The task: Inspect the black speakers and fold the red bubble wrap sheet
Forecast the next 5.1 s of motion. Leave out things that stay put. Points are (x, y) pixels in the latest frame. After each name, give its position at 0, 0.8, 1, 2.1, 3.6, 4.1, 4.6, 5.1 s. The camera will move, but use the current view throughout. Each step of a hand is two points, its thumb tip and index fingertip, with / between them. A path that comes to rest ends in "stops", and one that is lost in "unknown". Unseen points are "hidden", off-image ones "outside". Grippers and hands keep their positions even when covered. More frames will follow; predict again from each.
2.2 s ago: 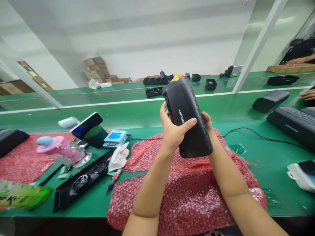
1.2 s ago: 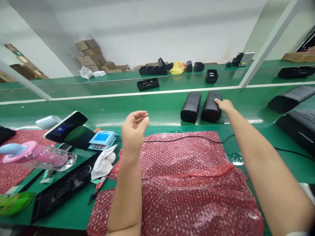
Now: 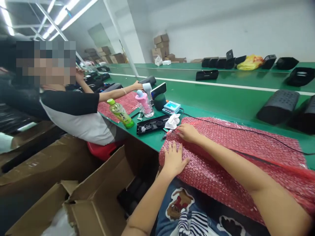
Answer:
red bubble wrap sheet: (234, 164) (213, 151) (212, 148) (220, 164) (239, 166) (235, 163) (236, 165) (211, 158)
left hand: (190, 158)/(181, 145) (191, 153)/(183, 139) (192, 153)/(184, 138) (189, 146)/(182, 136) (177, 138)/(171, 130) (174, 137)/(170, 135) (174, 137)/(171, 129) (177, 135)/(173, 130)
right hand: (178, 133)/(178, 133) (172, 133)/(172, 134) (172, 132)/(172, 133) unknown

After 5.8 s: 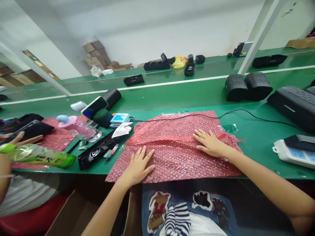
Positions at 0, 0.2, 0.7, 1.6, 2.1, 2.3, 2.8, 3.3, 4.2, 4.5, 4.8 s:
red bubble wrap sheet: (177, 147) (176, 146) (177, 145) (172, 143) (171, 142) (171, 140) stops
left hand: (153, 164)/(153, 150) (151, 158)/(149, 142) (165, 152)/(165, 139) (170, 163)/(175, 152) (219, 133)/(216, 128) (218, 126)/(214, 129) (220, 125)/(216, 128) (226, 139)/(225, 137) (226, 140)/(227, 134) (226, 140)/(227, 134) (226, 140)/(225, 138)
right hand: (195, 146)/(192, 135) (183, 144)/(181, 130) (181, 150)/(178, 136) (232, 136)/(227, 132) (227, 138)/(225, 136) (227, 137)/(224, 136) (224, 129)/(223, 128) (227, 126)/(223, 127) stops

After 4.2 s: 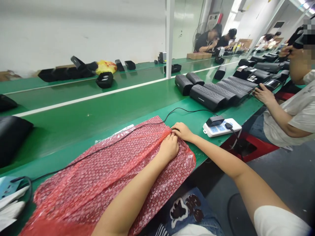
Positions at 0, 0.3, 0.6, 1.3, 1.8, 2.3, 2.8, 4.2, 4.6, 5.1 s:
red bubble wrap sheet: (116, 177) (117, 177) (118, 176) (116, 177) (115, 177) (117, 179) (117, 178) (113, 182) (117, 185) (118, 186)
clear tape strip: hidden hidden hidden (174, 129) (175, 129) (173, 127) (172, 125) (173, 123) (173, 120) (172, 124)
left hand: (177, 142)/(176, 136) (177, 142)/(176, 136) (177, 142)/(176, 140) (177, 142)/(176, 140) (183, 148)/(176, 135) (183, 148)/(177, 133) (183, 149)/(178, 133) (183, 149)/(176, 135) (183, 149)/(175, 135) (178, 151)/(170, 137)
right hand: (174, 130)/(172, 130) (175, 132)/(172, 131) (174, 130)/(173, 131) (174, 126)/(173, 128) (176, 127)/(174, 129) (175, 124)/(173, 125) (174, 122)/(172, 124) (176, 124)/(174, 124) (175, 120)/(176, 119) (172, 121)/(176, 120)

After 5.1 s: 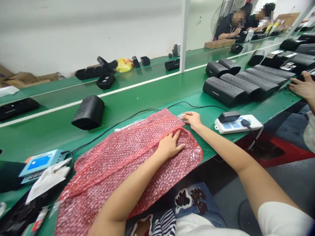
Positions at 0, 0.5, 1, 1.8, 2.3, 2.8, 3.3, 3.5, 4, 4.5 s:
red bubble wrap sheet: (130, 167) (129, 166) (128, 167) (127, 166) (126, 165) (124, 167) (124, 168) (124, 168) (123, 168) (121, 167)
clear tape strip: (181, 117) (181, 117) (182, 118) (184, 117) (183, 118) (180, 117) (178, 112) (190, 86) (183, 123) (181, 122)
left hand: (185, 144)/(178, 130) (190, 139)/(183, 128) (191, 140)/(183, 128) (190, 140)/(183, 128) (187, 135)/(181, 124) (188, 137)/(182, 124) unknown
right hand: (181, 115)/(185, 114) (179, 120)/(183, 113) (179, 126)/(182, 112) (183, 118)/(185, 109) (183, 118)/(183, 110) (180, 114)/(179, 106) (182, 103)/(180, 98) (190, 86)/(190, 83) (180, 123)/(177, 114) (182, 126)/(173, 114)

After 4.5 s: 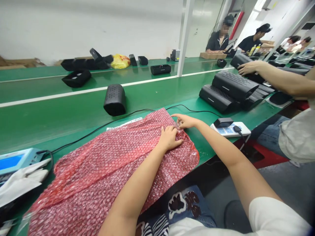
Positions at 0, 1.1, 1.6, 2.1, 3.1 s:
red bubble wrap sheet: (113, 170) (115, 171) (114, 173) (116, 174) (146, 162)
left hand: (182, 141)/(177, 133) (183, 139)/(180, 129) (183, 139)/(178, 126) (161, 125)/(160, 118) (32, 218)/(28, 220)
right hand: (179, 129)/(171, 117) (182, 134)/(178, 124) (178, 123)/(179, 112) (169, 128)/(169, 117) (133, 157)/(129, 142)

